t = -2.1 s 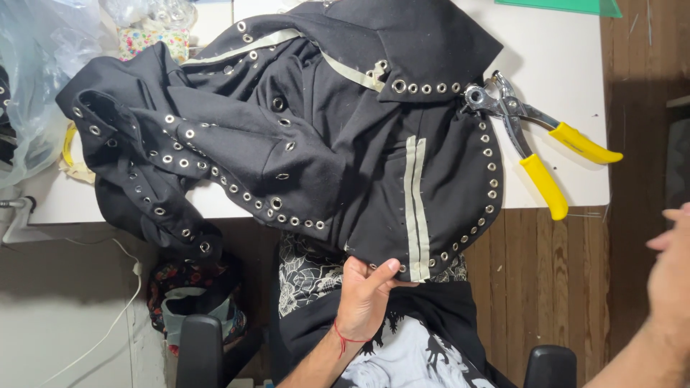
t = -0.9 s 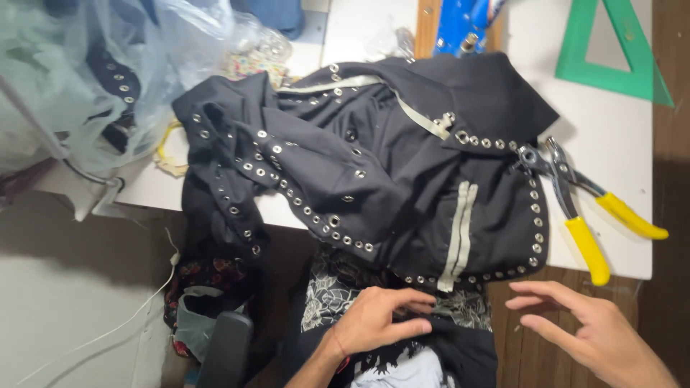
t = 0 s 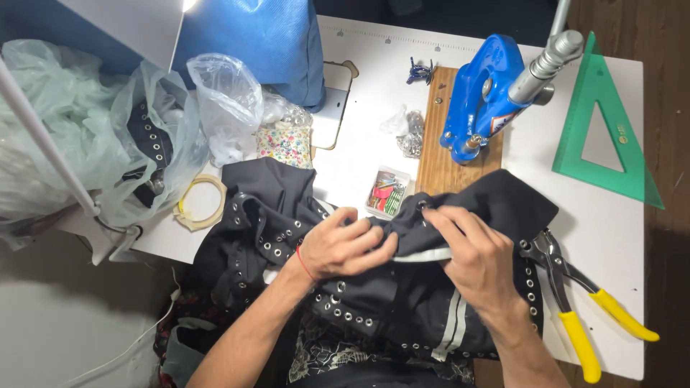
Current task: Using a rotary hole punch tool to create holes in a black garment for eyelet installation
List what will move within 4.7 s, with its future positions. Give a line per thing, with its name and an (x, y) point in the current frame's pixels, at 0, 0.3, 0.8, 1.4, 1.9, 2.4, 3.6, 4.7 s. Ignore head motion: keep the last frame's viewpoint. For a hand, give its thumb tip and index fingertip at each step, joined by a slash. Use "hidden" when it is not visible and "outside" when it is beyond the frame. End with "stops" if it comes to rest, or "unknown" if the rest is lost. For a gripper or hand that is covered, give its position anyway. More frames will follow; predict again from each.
black garment with eyelets: (372, 282) (374, 290) (373, 273) (374, 261) (385, 263) stops
yellow-handled rotary hole punch: (569, 289) (569, 289) (569, 289) (569, 289) (563, 286) (558, 283) (592, 264) (590, 264)
small clear box of colorful items: (387, 194) (387, 194) (376, 179) (333, 119) (336, 132) stops
clear plastic bag of metal eyelets: (405, 131) (405, 131) (405, 131) (405, 131) (399, 140) (395, 150) stops
left hand: (389, 246)/(395, 238) (394, 271)/(396, 234) (373, 199)/(386, 156) (381, 140)/(395, 112) (391, 130)/(394, 124) (390, 168)/(387, 152) (395, 167)/(389, 152) (396, 168)/(389, 151)
right hand: (436, 224)/(424, 215) (456, 251)/(455, 278) (463, 250)/(449, 268) (432, 224)/(408, 184) (523, 288)/(534, 249) (552, 318)/(583, 283) (596, 296)/(604, 295) (594, 295)/(600, 296)

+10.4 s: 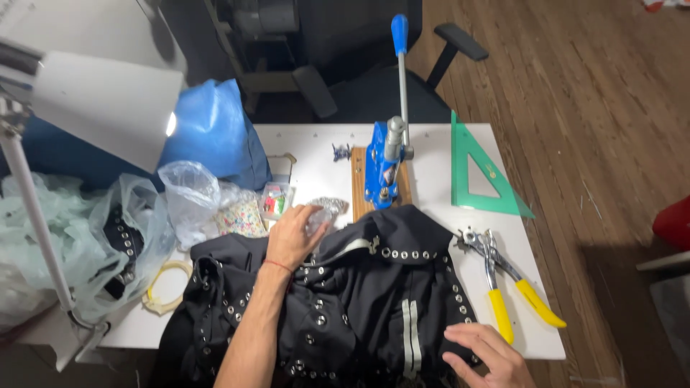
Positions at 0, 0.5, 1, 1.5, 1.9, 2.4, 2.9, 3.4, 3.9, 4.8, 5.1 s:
left hand: (328, 222)/(321, 210) (329, 221)/(322, 210) (326, 219)/(319, 208) (328, 219)/(321, 208) (328, 221)/(321, 209) (328, 221)/(320, 209) (328, 221)/(321, 210) (328, 221)/(321, 210) (329, 220)/(322, 209) (324, 214)/(319, 200) (317, 214)/(310, 190)
right hand: (445, 351)/(446, 335) (445, 351)/(446, 338) (444, 359)/(445, 347) (433, 360)/(435, 351) (428, 363)/(431, 353) (429, 362)/(431, 356) (426, 363)/(430, 357) (428, 362)/(433, 358) (447, 356)/(456, 343) (454, 353)/(453, 356) (440, 351)/(440, 347)

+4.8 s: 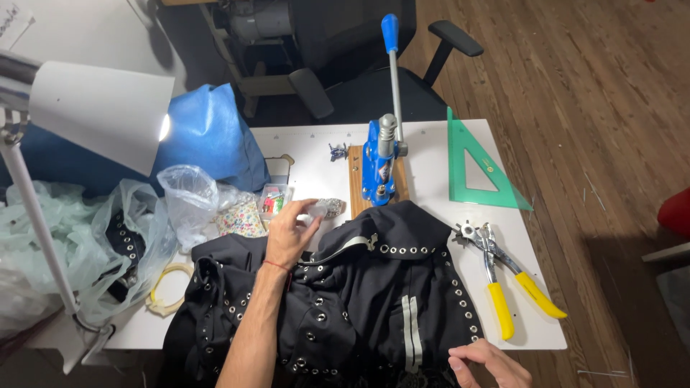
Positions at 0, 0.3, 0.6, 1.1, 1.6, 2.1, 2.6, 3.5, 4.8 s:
clear plastic bag of metal eyelets: (325, 209) (316, 208) (315, 209) (313, 209) (309, 210) (305, 200) (296, 213) (298, 194) (317, 203)
left hand: (321, 216)/(316, 202) (315, 216)/(307, 192) (313, 218)/(306, 189) (308, 203)/(306, 193) (308, 203)/(302, 195) (294, 194)/(301, 200) (276, 195)/(279, 181) (296, 139)/(294, 135) (310, 200)/(296, 166)
right hand: (453, 350)/(451, 353) (437, 348)/(437, 344) (390, 286)/(389, 276) (319, 216)/(314, 200) (310, 199)/(308, 197) (311, 195)/(308, 187) (310, 182)/(307, 182) (308, 157)/(303, 155) (307, 202)/(318, 205)

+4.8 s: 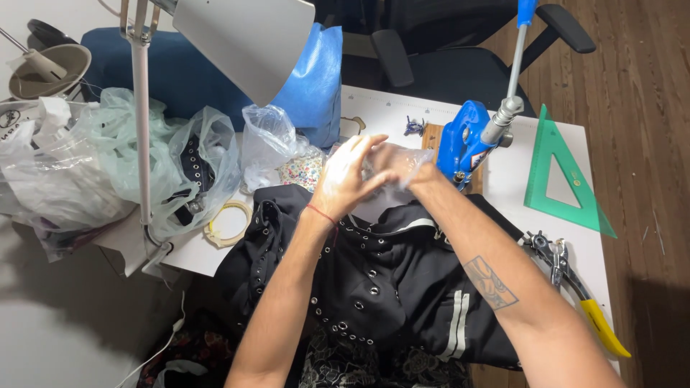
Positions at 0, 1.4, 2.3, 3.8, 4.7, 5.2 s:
clear plastic bag of metal eyelets: (394, 178) (372, 175) (388, 172) stops
left hand: (394, 174)/(388, 135) (355, 191)/(353, 159) (378, 297)/(367, 296) (406, 335)/(416, 327) (436, 364)/(428, 352) outside
right hand: (377, 174)/(385, 180) (385, 162)/(380, 165) outside (454, 327)/(462, 325) (461, 356)/(464, 343) (479, 324)/(476, 315)

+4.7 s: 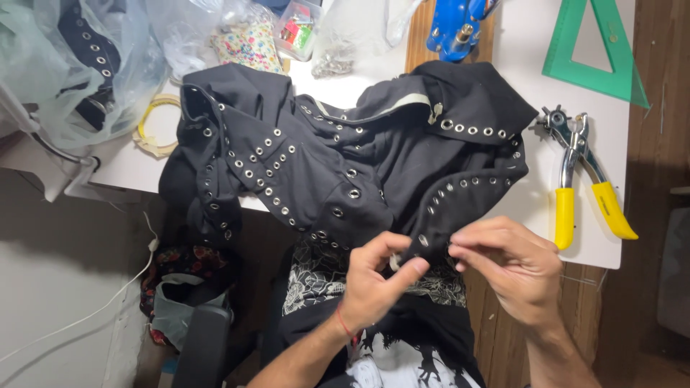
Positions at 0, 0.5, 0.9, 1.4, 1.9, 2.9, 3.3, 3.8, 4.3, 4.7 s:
clear plastic bag of metal eyelets: (356, 38) (356, 38) (356, 38) (334, 60) (330, 75) (311, 62) (310, 44) (325, 66) stops
left hand: (424, 264)/(415, 252) (459, 295)/(460, 284) (408, 117)/(445, 105) (336, 99)/(351, 76) (307, 102)/(304, 100) (301, 78)/(290, 86) (311, 69)/(304, 71) (313, 64)/(308, 72) (315, 74)/(313, 69) (316, 73)/(313, 68)
right hand: (454, 254)/(458, 241) (476, 217)/(473, 208) (453, 203)/(451, 195) (409, 133)/(394, 93) (372, 77)/(370, 80) (357, 66)/(345, 71) (344, 66)/(335, 70) (330, 72)/(335, 76) (332, 72)/(337, 71) (337, 72)/(334, 67)

